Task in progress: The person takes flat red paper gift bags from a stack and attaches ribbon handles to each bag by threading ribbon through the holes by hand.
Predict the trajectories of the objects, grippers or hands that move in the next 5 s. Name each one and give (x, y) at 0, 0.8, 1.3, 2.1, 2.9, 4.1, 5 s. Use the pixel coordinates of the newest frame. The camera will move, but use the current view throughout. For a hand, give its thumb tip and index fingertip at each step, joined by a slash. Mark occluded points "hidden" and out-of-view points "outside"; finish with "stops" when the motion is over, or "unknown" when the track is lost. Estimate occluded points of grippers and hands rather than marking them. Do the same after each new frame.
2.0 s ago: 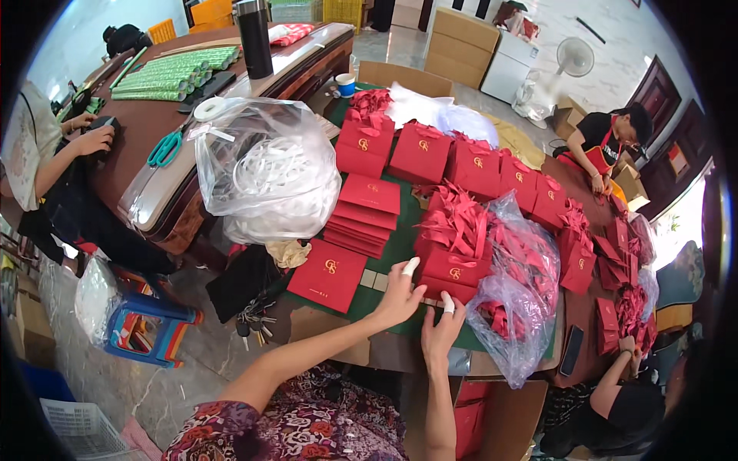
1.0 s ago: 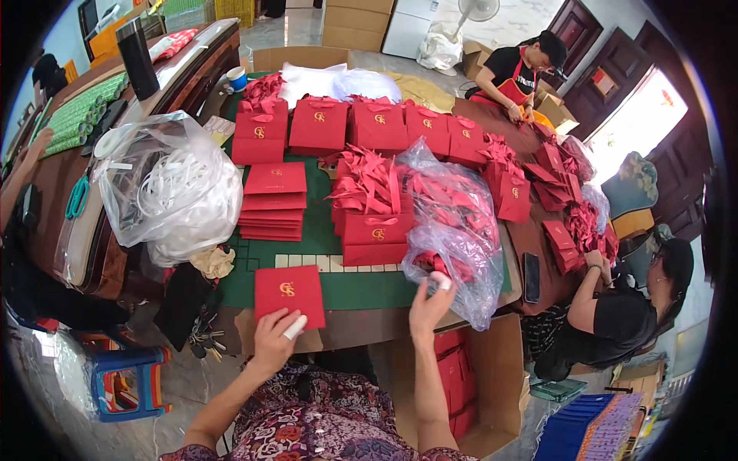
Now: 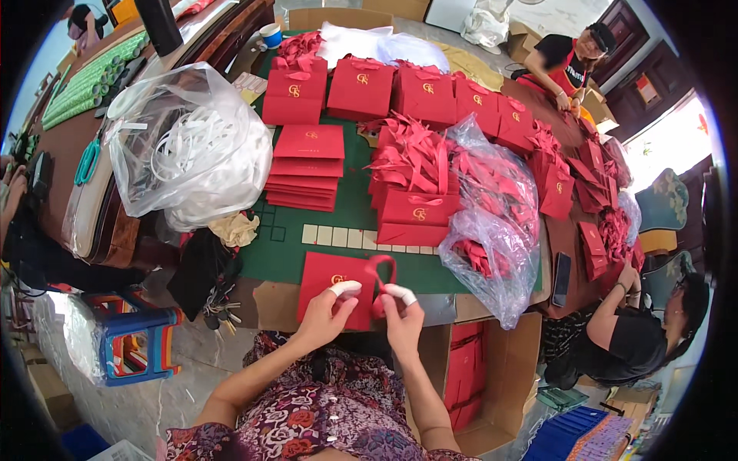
red paper gift bag: (337, 290) (337, 290) (337, 290) (344, 299) (345, 304) (329, 311) (330, 320)
red ribbon handle: (379, 277) (387, 262) (387, 268) (388, 266) (383, 269) (388, 282) (353, 295)
left hand: (354, 302)/(357, 286) (348, 299)/(354, 292) (354, 290)/(355, 273) (352, 284)/(352, 267) (353, 285)/(350, 268) (328, 305)/(330, 302) (335, 307)/(336, 300)
right hand: (383, 296)/(384, 288) (400, 299)/(409, 289) (367, 294)/(370, 288) (368, 282)/(372, 275) (364, 285)/(370, 272) (343, 294)/(343, 286) (370, 276)/(368, 274)

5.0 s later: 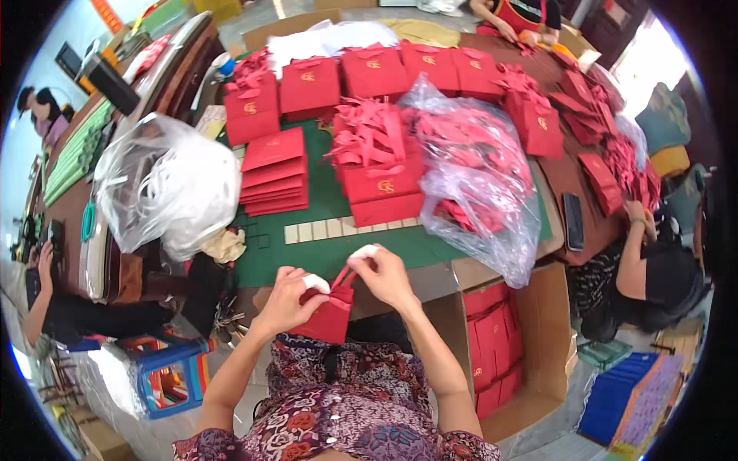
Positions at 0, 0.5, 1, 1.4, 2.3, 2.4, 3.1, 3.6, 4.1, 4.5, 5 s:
red paper gift bag: (323, 312) (305, 297) (293, 296) (293, 296) (303, 301) (303, 303) (319, 306) (316, 305) (330, 312) (335, 313) (332, 308)
red ribbon handle: (343, 284) (349, 273) (317, 274) (318, 276) (319, 270) (321, 271) (349, 280) (327, 293) (344, 323) (350, 318) (347, 294)
left hand: (325, 299)/(324, 291) (308, 269)/(304, 261) (359, 298)/(361, 281) (356, 301)/(363, 299) (289, 290)/(286, 276) (290, 288)/(287, 276) (304, 290)/(305, 284) (314, 295)/(305, 282) (323, 304)/(320, 296) (324, 293)/(318, 288) (318, 278)/(312, 273)
right hand: (354, 262)/(354, 260) (398, 274)/(401, 265) (368, 294)/(365, 281) (362, 300)/(360, 292) (308, 284)/(308, 278) (309, 285)/(309, 279) (312, 288)/(318, 284) (323, 277)/(322, 271) (326, 286)/(330, 283) (328, 277)/(333, 276) (353, 237)/(361, 241)

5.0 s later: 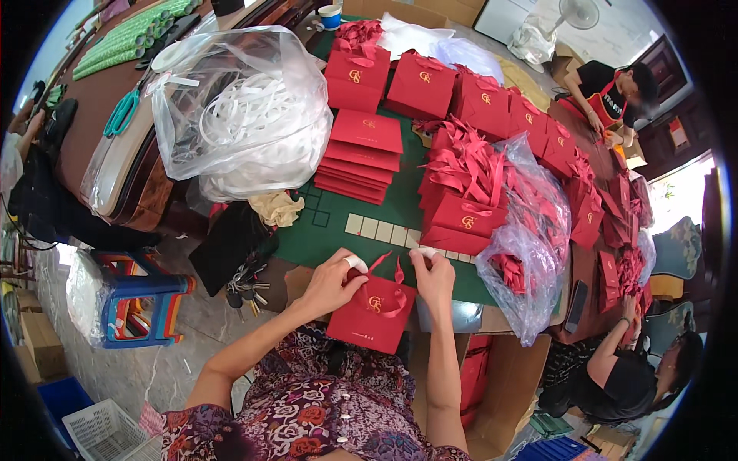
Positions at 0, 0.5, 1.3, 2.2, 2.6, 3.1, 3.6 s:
red paper gift bag: (371, 312) (369, 314) (378, 307) (364, 292) (350, 280) (364, 292) (366, 293)
red ribbon handle: (386, 302) (388, 306) (395, 302) (373, 235) (344, 223) (364, 238) (367, 238)
left hand: (366, 278)/(362, 271) (384, 263)/(377, 251) (387, 269)/(385, 249) (350, 301)/(341, 264) (367, 321)/(367, 288) (365, 319)/(372, 299) (369, 320)/(377, 302)
right hand: (412, 251)/(414, 256) (399, 264)/(404, 263) (414, 260)/(411, 258) (427, 274)/(427, 266) (369, 287)/(359, 273) (475, 282)/(476, 277) (490, 265)/(492, 264)

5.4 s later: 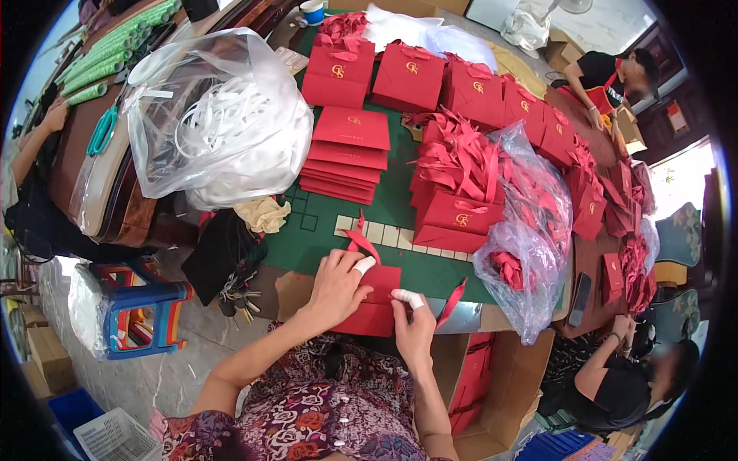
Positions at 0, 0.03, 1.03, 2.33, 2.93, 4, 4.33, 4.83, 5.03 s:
red paper gift bag: (366, 300) (366, 300) (371, 309) (371, 315) (366, 306) (361, 297) (363, 303) (373, 304) (377, 301)
red ribbon handle: (361, 240) (361, 240) (359, 255) (367, 258) (375, 248) (357, 237) (362, 244) (371, 244) (367, 235)
red ribbon handle: (450, 304) (450, 304) (448, 313) (423, 323) (418, 326) (409, 308) (389, 272) (399, 266) (399, 259)
left hand: (370, 290)/(373, 267) (369, 288)/(372, 264) (370, 288)/(375, 281) (383, 299)/(379, 284) (381, 294)/(382, 287) (336, 279)/(335, 261) (345, 280)/(345, 268) (358, 277)/(358, 270) (362, 275)/(361, 268)
right hand: (394, 302)/(397, 295) (394, 299)/(397, 292) (386, 288)/(392, 284) (401, 284)/(402, 278) (388, 276)/(390, 273) (443, 286)/(447, 284) (365, 287)/(368, 282) (371, 284)/(377, 281) (370, 280)/(377, 278)

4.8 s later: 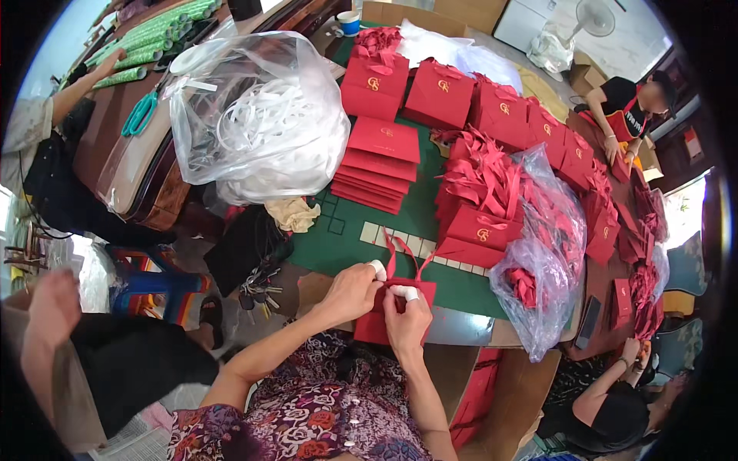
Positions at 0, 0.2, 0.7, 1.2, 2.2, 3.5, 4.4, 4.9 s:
red paper gift bag: (390, 311) (394, 309) (406, 315) (405, 322) (398, 327) (393, 329) (408, 322) (428, 320)
red ribbon handle: (393, 254) (390, 245) (396, 253) (405, 265) (407, 269) (409, 264) (435, 260) (450, 259)
red ribbon handle: (419, 277) (419, 270) (420, 282) (409, 314) (406, 317) (399, 321) (444, 284) (466, 277)
left hand: (378, 284)/(378, 278) (381, 282)/(381, 276) (391, 285)/(387, 279) (402, 299)/(393, 285) (390, 297)/(391, 285) (407, 284)/(403, 269) (391, 299)/(400, 282) (409, 300)/(412, 283)
right hand: (390, 292)/(396, 290) (389, 288)/(396, 287) (397, 291)/(402, 287) (420, 287)/(421, 285) (425, 266)/(424, 266) (416, 280)/(413, 275) (485, 272)/(475, 268) (462, 261)/(453, 259)

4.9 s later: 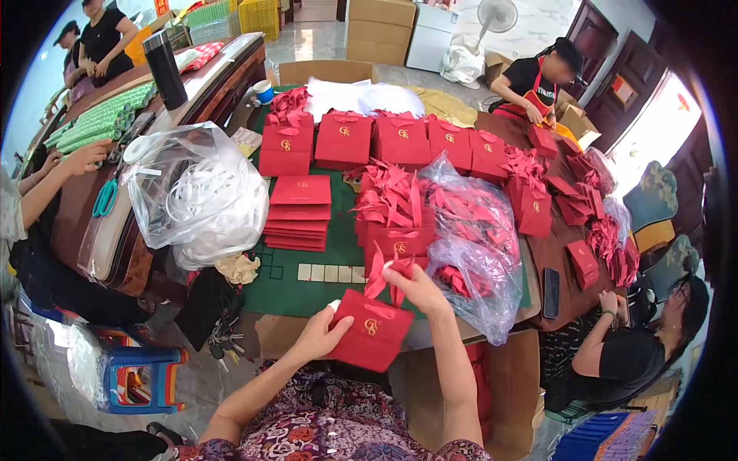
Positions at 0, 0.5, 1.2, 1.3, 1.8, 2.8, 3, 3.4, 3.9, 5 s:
red paper gift bag: (369, 330) (386, 248) (394, 239) (395, 238) (397, 223) stops
red ribbon handle: (376, 274) (384, 213) hidden hidden hidden hidden hidden hidden hidden hidden
red ribbon handle: (395, 286) (397, 217) hidden hidden hidden hidden hidden hidden hidden hidden
stack of flat red gift bags: (297, 212) (297, 212) (297, 212) (297, 212) (297, 212) (305, 209) (300, 214) (306, 219) (302, 258) (277, 284)
left hand: (351, 319)/(351, 305) (374, 251)/(357, 243) (366, 262)/(349, 242) (370, 259)/(350, 235) (378, 244)/(358, 218) (283, 235)/(275, 240) (280, 235)/(274, 240) (285, 237)/(273, 237) (284, 279)/(273, 276) (268, 314)/(237, 301)
right hand: (384, 273)/(378, 274) (418, 226)/(432, 210) (386, 276)/(403, 251) (386, 274)/(402, 249) (386, 261)/(404, 236) (321, 200)/(339, 191) (318, 208)/(337, 196) (321, 221)/(337, 208) (324, 262)/(335, 248) (298, 287)/(313, 270)

